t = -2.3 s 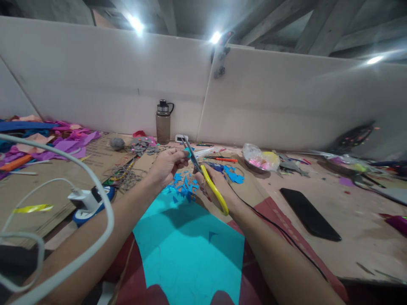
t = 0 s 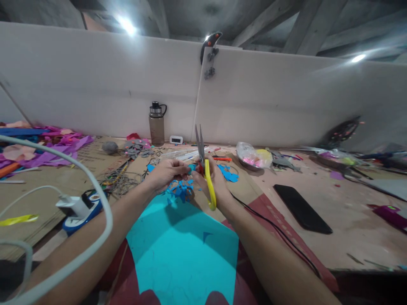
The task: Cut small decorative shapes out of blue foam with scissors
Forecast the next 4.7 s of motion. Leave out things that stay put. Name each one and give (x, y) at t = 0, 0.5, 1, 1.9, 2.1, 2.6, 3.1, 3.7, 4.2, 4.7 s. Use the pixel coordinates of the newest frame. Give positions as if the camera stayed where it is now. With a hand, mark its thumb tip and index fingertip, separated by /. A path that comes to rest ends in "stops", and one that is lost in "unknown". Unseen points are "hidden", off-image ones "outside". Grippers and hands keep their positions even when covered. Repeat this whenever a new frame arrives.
scissors with yellow and red handles: (205, 168) (194, 176) (193, 178) (197, 175) (197, 175) (198, 174) (199, 174) (196, 178) stops
small blue foam cutout: (192, 168) (170, 147) (167, 145) (181, 157) (181, 157) (184, 157) stops
left hand: (193, 170)/(187, 171) (169, 149)/(167, 150) (165, 146)/(162, 149) (181, 156)/(174, 159) (183, 156)/(175, 157) (185, 159)/(180, 159) (185, 159)/(183, 159) (184, 162)/(183, 162) (184, 161)/(183, 163) (185, 159)/(183, 162)
right hand: (193, 172)/(197, 162) (183, 176)/(185, 177) (183, 179)/(187, 181) (188, 180)/(186, 177) (188, 181)/(187, 178) (190, 181)/(190, 178) (190, 181)/(190, 178) (185, 181)/(186, 178) stops

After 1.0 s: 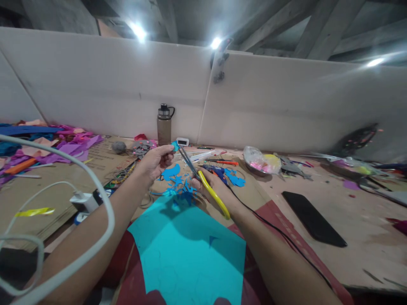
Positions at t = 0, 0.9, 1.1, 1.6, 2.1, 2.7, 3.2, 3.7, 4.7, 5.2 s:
small blue foam cutout: (176, 147) (190, 158) (190, 158) (192, 159) (193, 159) (194, 160) (193, 160) (193, 160) (192, 158) (189, 159)
left hand: (174, 147)/(171, 149) (190, 157)/(182, 160) (192, 158)/(184, 158) (194, 161)/(188, 161) (193, 161)/(191, 161) (193, 164)/(191, 164) (193, 162)/(192, 164) (194, 160)/(191, 163) (191, 160)/(188, 161) (188, 160)/(185, 163)

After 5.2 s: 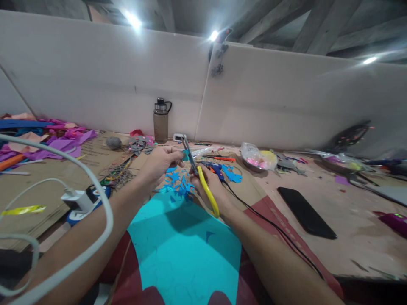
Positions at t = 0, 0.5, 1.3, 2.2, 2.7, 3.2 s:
scissors with yellow and red handles: (200, 175) (197, 176) (201, 172) (208, 165) (218, 162) (204, 170)
small blue foam cutout: (186, 155) (180, 157) (179, 162) (195, 172) (200, 163) (189, 155)
left hand: (184, 156)/(181, 159) (179, 158)/(176, 161) (177, 164)/(175, 166) (195, 173)/(195, 172) (203, 166)/(198, 170) (190, 157)/(187, 158)
right hand: (191, 178)/(190, 176) (188, 181)/(189, 180) (190, 175)/(192, 173) (195, 172)/(201, 160) (202, 166)/(210, 158) (192, 170)/(194, 166)

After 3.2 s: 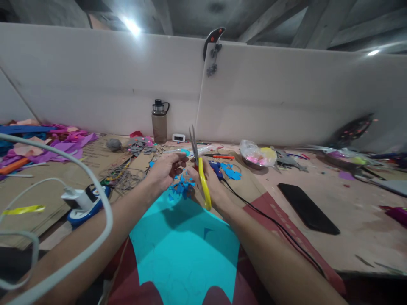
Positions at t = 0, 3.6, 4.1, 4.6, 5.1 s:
small blue foam cutout: (185, 153) (181, 150) (181, 150) (178, 150) (177, 151)
left hand: (185, 155)/(183, 156) (183, 150)/(179, 153) (183, 150)/(177, 154) (183, 150)/(179, 153) (182, 149)/(175, 154)
right hand: (187, 167)/(190, 163) (184, 169)/(186, 172) (184, 170)/(189, 174) stops

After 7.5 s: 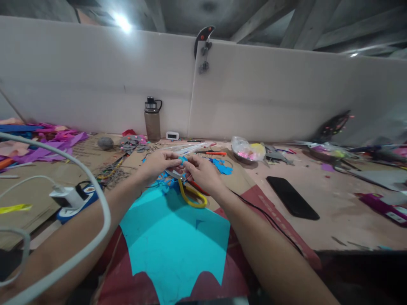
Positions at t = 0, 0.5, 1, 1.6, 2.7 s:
scissors with yellow and red handles: (188, 190) (188, 190) (184, 190) (185, 189) (241, 184)
small blue foam cutout: (182, 160) (170, 154) (152, 153) hidden hidden
left hand: (186, 161)/(183, 162) (176, 155)/(171, 155) (153, 152)/(151, 147) (163, 162)/(154, 164) (160, 170)/(150, 169)
right hand: (184, 162)/(183, 166) (217, 160)/(217, 163) (193, 178)/(194, 176) (193, 191)/(195, 175) (239, 183)/(243, 173)

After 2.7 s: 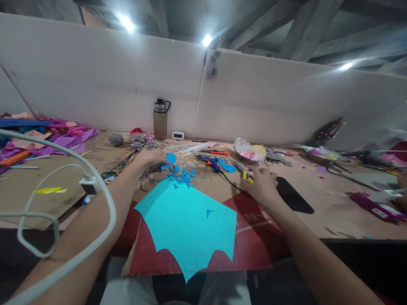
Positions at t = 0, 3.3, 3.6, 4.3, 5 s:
large turquoise foam sheet: (188, 222) (168, 97) (163, 113) (158, 115) (158, 115)
pile of blue foam scraps: (181, 175) (186, 177) (184, 182) (182, 197) (184, 208)
left hand: (170, 165)/(161, 163) (168, 125)/(156, 131) (162, 126)/(153, 132) stops
right hand: (243, 178)/(247, 170) (196, 173)/(193, 167) (196, 177)/(189, 173) (189, 185)/(177, 182) (182, 173)/(175, 167)

